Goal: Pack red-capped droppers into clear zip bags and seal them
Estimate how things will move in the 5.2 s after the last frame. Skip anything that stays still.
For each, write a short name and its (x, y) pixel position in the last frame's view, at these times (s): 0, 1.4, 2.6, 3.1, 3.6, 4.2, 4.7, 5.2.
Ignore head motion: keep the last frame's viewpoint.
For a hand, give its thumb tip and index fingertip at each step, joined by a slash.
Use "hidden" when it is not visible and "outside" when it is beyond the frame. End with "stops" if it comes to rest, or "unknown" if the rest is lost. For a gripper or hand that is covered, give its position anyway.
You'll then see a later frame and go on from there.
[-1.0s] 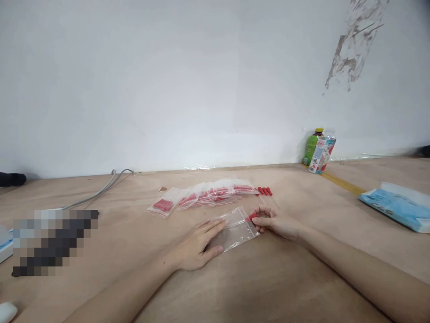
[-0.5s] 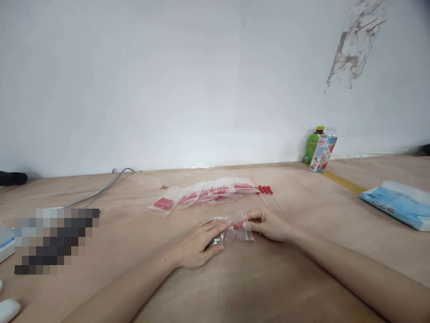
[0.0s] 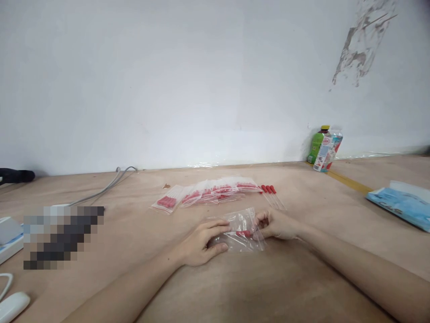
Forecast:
red-capped dropper: (275, 193) hidden (237, 228) (240, 231) stops
red-capped dropper: (270, 192) (270, 192) (270, 192) (270, 192) (274, 190) (254, 218) (237, 225) (238, 227)
left hand: (226, 248)/(234, 229) (226, 243)/(233, 226) (226, 242)/(229, 217) (226, 243)/(221, 234) (226, 243)/(228, 220) (226, 243)/(229, 217) (227, 243)/(229, 217) (227, 243)/(232, 223)

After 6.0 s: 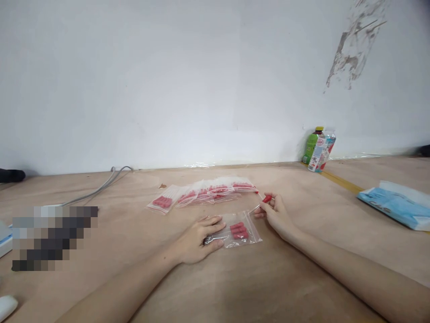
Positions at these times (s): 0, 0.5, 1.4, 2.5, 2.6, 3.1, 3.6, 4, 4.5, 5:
clear zip bag: (236, 230) (236, 229) (236, 228) (235, 228) (234, 228) (234, 226) (235, 232) (227, 227) (230, 223) (230, 224)
red-capped dropper: (264, 202) (252, 214) (232, 223) (232, 223) (232, 223) hidden hidden hidden hidden hidden
red-capped dropper: (258, 194) (258, 194) (258, 194) (250, 208) (247, 211) (234, 216) hidden hidden hidden hidden
left hand: (223, 243)/(228, 223) (223, 243)/(227, 219) (222, 243)/(227, 219) (222, 243)/(226, 217) (222, 243)/(225, 216) (222, 242)/(226, 216) (220, 241)/(224, 215) (217, 229)/(220, 216) (222, 246)/(226, 229) (222, 240)/(226, 235)
right hand: (259, 201)/(265, 195) (256, 208)/(256, 206) (259, 197)/(262, 194) (254, 202)/(253, 201) (251, 207)/(249, 206) (239, 210)/(237, 212) (239, 218)/(241, 216) (249, 233)/(241, 222) (249, 235)/(246, 237) (248, 231)/(248, 233)

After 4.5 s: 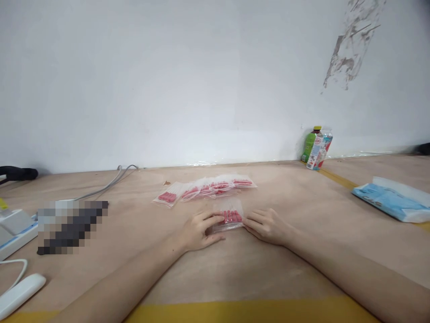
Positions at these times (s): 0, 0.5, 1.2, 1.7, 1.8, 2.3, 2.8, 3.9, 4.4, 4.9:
clear zip bag: (229, 214) (229, 216) (232, 213) (234, 214) (233, 212) (235, 214) (270, 196) (277, 192) stops
zip bag of red droppers: hidden hidden hidden hidden hidden hidden (218, 186) (228, 207) stops
left hand: (223, 235)/(226, 220) (223, 231)/(226, 226) (237, 224)/(236, 226) (228, 222)/(228, 224) (223, 221)/(223, 223) (222, 222)/(220, 223) (218, 193)/(220, 184) (231, 224)/(233, 221) (241, 221)/(236, 224) (228, 220)/(224, 223)
right hand: (247, 226)/(244, 229) (247, 223)/(246, 225) (241, 225)/(242, 224) (247, 221)/(248, 222) (249, 220)/(249, 221) (245, 222)/(240, 215) (276, 203)/(267, 203) (244, 219)/(243, 221) (244, 220)/(245, 222) (247, 218)/(246, 219)

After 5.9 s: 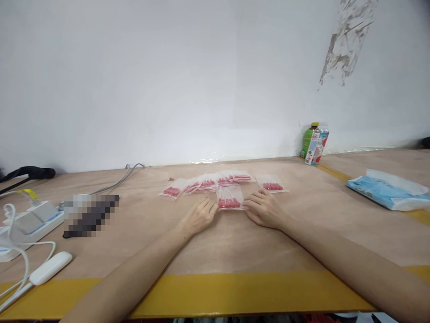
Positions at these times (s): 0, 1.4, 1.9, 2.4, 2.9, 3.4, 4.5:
zip bag of red droppers: (230, 198) (272, 182) (273, 181) (273, 181) (273, 181) (273, 181) hidden
zip bag of red droppers: hidden (215, 181) (230, 191) (230, 191) (230, 191) (233, 190) (269, 182)
left hand: (221, 209)/(216, 213) (214, 188)/(216, 184) (228, 201)/(230, 196) (235, 201)/(235, 200) (233, 199)/(231, 201) (222, 197)/(221, 199) (215, 190)/(215, 184)
right hand: (246, 210)/(242, 207) (259, 197)/(256, 192) (243, 198)/(239, 198) (241, 199)/(242, 202) (242, 198)/(244, 201) (249, 195)/(249, 197) (281, 184)/(280, 182)

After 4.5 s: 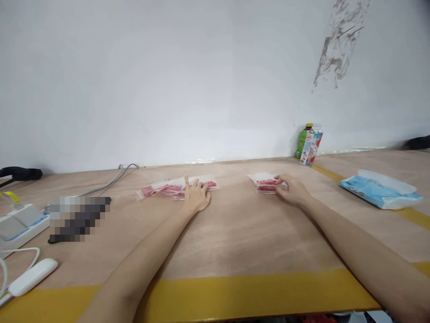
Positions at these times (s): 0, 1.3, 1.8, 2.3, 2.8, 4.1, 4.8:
zip bag of red droppers: (205, 183) (222, 187) (223, 189) (224, 189) (226, 190) (258, 179) (258, 179)
zip bag of red droppers: hidden hidden hidden hidden (196, 186) (222, 190) (220, 190)
left hand: (211, 191)/(211, 185) (229, 197)/(230, 197) (229, 197)/(228, 199) (216, 196)/(215, 198) (215, 198)/(214, 187) (220, 203)/(221, 194) (228, 198)/(229, 199)
right hand: (277, 185)/(276, 183) (238, 194)/(238, 196) (234, 195)/(235, 197) (239, 192)/(240, 195) (239, 194)/(234, 193) (236, 197)/(232, 198) (232, 196)/(233, 198)

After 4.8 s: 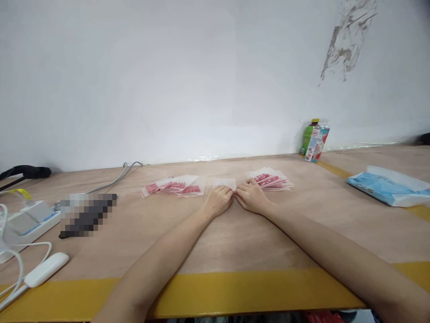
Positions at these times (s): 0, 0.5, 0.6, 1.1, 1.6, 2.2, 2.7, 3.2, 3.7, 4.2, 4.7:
zip bag of red droppers: (224, 188) (224, 187) (224, 187) (226, 188) (226, 188) (252, 181) (259, 183) stops
zip bag of red droppers: (193, 187) (193, 187) (193, 187) (193, 187) (193, 187) (195, 187) (221, 189) stops
left hand: (232, 196)/(233, 197) (231, 196)/(233, 196) (231, 196)/(233, 196) (227, 195)/(226, 197) (216, 196)/(216, 199) (212, 201)/(206, 192) (227, 201)/(227, 190) (228, 200)/(230, 193) (229, 195)/(229, 198) (212, 194)/(212, 197) (211, 195)/(213, 197)
right hand: (236, 194)/(237, 195) (237, 194)/(237, 195) (236, 195)/(236, 195) (238, 193)/(239, 195) (241, 194)/(239, 194) (269, 183)/(267, 183) (239, 197)/(236, 193) (236, 194)/(235, 196) (234, 194)/(236, 197) (236, 192)/(237, 195) (230, 195)/(229, 195)

